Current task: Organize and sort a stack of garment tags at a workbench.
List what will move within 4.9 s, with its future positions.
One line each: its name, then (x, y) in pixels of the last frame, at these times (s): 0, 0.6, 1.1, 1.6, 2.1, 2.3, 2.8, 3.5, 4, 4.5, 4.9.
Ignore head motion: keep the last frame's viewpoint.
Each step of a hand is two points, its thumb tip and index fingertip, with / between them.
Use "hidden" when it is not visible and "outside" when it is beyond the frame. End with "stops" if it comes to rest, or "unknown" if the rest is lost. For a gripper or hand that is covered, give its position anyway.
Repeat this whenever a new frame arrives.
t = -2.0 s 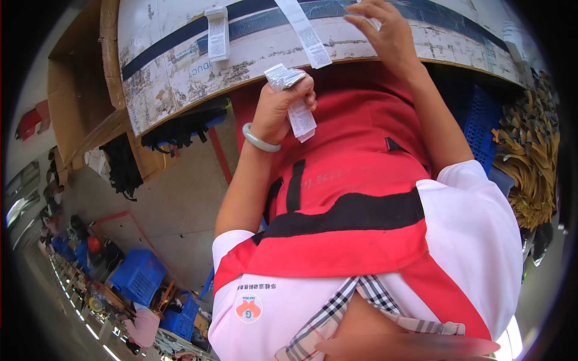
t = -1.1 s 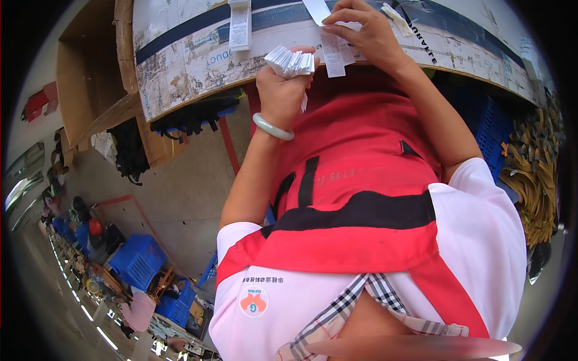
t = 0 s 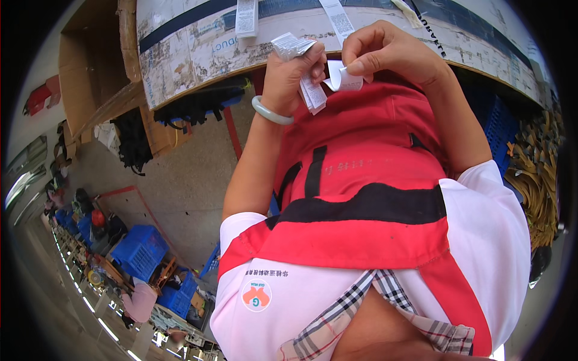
bundle of white garment tags: (298, 59) (310, 61) (301, 45) (298, 51) (298, 54) (299, 53) (315, 76) (310, 64) (299, 43) (298, 51) (299, 59)
white garment tag: hidden hidden (330, 41) (330, 55) (331, 58) (335, 66) (329, 83) hidden hidden hidden hidden
white garment tag: hidden hidden hidden hidden hidden hidden hidden hidden (329, 42) (330, 64) (337, 87)
left hand: (319, 47)/(323, 46) (333, 56)/(332, 51) (320, 47)/(316, 35) (314, 53)/(318, 40) (321, 53)/(321, 45) (327, 57)/(326, 50) (333, 61)/(333, 54) (333, 58)/(333, 53) (315, 45)/(314, 30) (320, 54)/(321, 42) (318, 52)/(322, 47)
right hand: (347, 66)/(347, 69) (336, 11)/(334, 4) (339, 33)/(331, 25) (337, 46)/(333, 40) (338, 47)/(336, 45) (336, 49)/(335, 47) (330, 54)/(328, 49) (338, 1)/outside (338, 32)/(330, 25) (336, 44)/(332, 39) (344, 79)/(341, 81)

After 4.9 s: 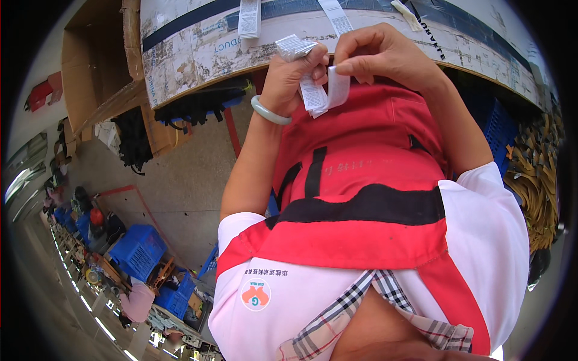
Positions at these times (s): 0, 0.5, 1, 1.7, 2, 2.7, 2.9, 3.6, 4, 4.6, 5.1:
bundle of white garment tags: (301, 60) (314, 72) (298, 48) (296, 59) (312, 74) (301, 43) (302, 42) (299, 48) (316, 74) (301, 52) (299, 40)
white garment tag: hidden hidden (331, 47) (339, 78) (318, 83) hidden hidden hidden hidden hidden hidden
white garment tag: hidden hidden hidden hidden hidden hidden (331, 48) (335, 61) (327, 83) hidden hidden
left hand: (320, 53)/(323, 49) (331, 54)/(335, 50) (320, 50)/(319, 38) (317, 48)/(319, 46) (322, 54)/(329, 52) (329, 46)/(325, 41) (322, 40)/(318, 30) (322, 54)/(322, 45) (318, 45)/(326, 46) (328, 57)/(323, 49) (318, 42)/(315, 29)
right hand: (345, 80)/(342, 82) (338, 12)/(336, 6) (339, 38)/(332, 34) (343, 60)/(344, 65) (326, 41)/(320, 41) (341, 17)/(339, 11) (337, 28)/(334, 23) (338, 44)/(335, 42) (327, 49)/(324, 50) (336, 23)/(337, 19) (339, 38)/(333, 27)

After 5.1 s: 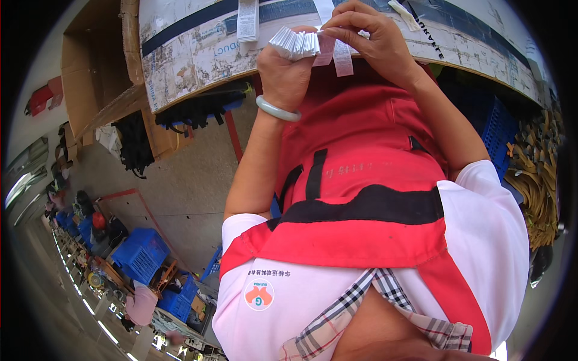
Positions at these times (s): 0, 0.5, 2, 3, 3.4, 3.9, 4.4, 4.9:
bundle of white garment tags: (295, 43) (291, 52) (300, 69) (297, 42) (292, 52) (292, 58) (268, 90) (248, 97)
long white garment tag: (340, 52) (340, 52) (340, 52) (340, 52) (340, 52) (340, 52) (340, 52) (281, 90)
white garment tag: hidden hidden hidden (330, 49) (326, 57) (333, 79) hidden hidden
left hand: (314, 45)/(312, 32) (318, 52)/(314, 43) (317, 57)/(316, 55) (324, 47)/(318, 32) (322, 53)/(317, 41) (316, 57)/(321, 54) (272, 67)/(275, 64) (265, 84)/(265, 81)
right hand: (335, 41)/(329, 30) (333, 44)/(328, 41) (376, 8)/(377, 2) (337, 35)/(334, 28) (335, 48)/(330, 42) (338, 62)/(338, 65) (323, 82)/(325, 74) (292, 91)/(291, 80)

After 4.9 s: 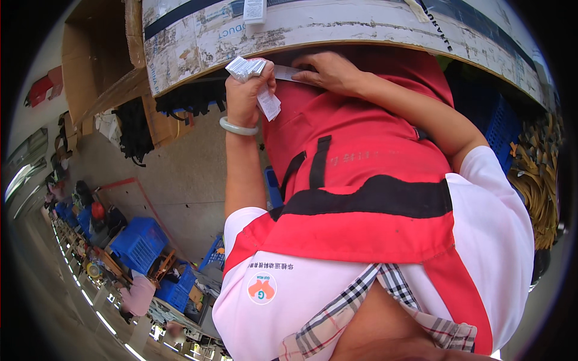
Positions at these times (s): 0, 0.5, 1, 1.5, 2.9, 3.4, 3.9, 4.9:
bundle of white garment tags: (253, 79) (265, 85) (291, 76) (300, 61) (313, 73) (325, 79) (331, 70) (335, 12)
long white garment tag: (287, 73) (292, 73) (333, 64) (348, 57) (354, 100) (335, 89) hidden hidden
left hand: (271, 67)/(271, 65) (287, 80)/(279, 70) (320, 73)/(311, 54) (329, 66)/(327, 57) (326, 49)/(330, 51) (344, 63)/(343, 59) (348, 74)/(351, 69) (331, 26)/(334, 8)
right hand: (298, 76)/(297, 65) (309, 88)/(308, 82) (325, 85)/(320, 79) (346, 64)/(341, 40) (355, 79)/(355, 82) (341, 52)/(336, 50) (350, 87)/(313, 31) (354, 27)/outside

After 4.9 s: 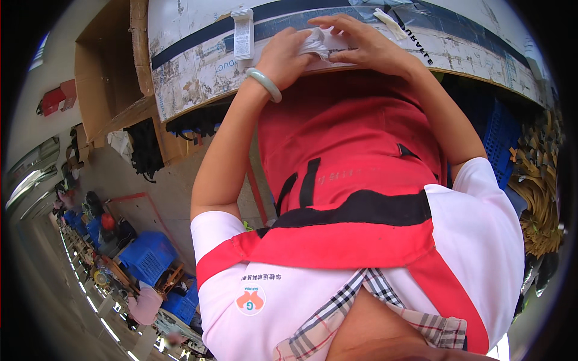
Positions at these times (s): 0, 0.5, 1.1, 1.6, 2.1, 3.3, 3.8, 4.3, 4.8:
bundle of white garment tags: (313, 42) (308, 52) (301, 48) (308, 45) (305, 50) (306, 44) stops
left hand: (312, 56)/(314, 37) (303, 65)/(297, 40) (306, 61)/(297, 38) (308, 60)/(297, 36) (310, 60)/(296, 36) (311, 63)/(295, 40) (310, 61)/(295, 39) stops
right hand: (330, 56)/(314, 25) (320, 73)/(302, 39) (313, 77)/(295, 44) (334, 15)/(323, 2) (304, 13)/(289, 1) (331, 13)/(323, 4) outside (268, 12)/(251, 27) outside/(287, 1)

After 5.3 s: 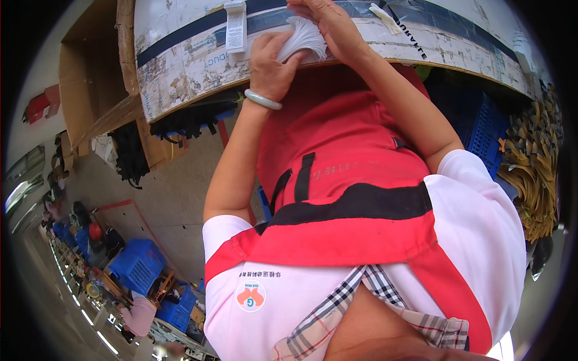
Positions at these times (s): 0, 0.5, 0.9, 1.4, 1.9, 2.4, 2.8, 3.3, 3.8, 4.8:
right hand: outside (325, 5)/(310, 0) (335, 11)/(326, 4) (332, 23)/(331, 4) (327, 51)/(338, 38) (324, 53)/(332, 35) (319, 57)/(318, 25) (306, 51)/(298, 25) (304, 41)/(294, 23) (318, 41)/(313, 29)

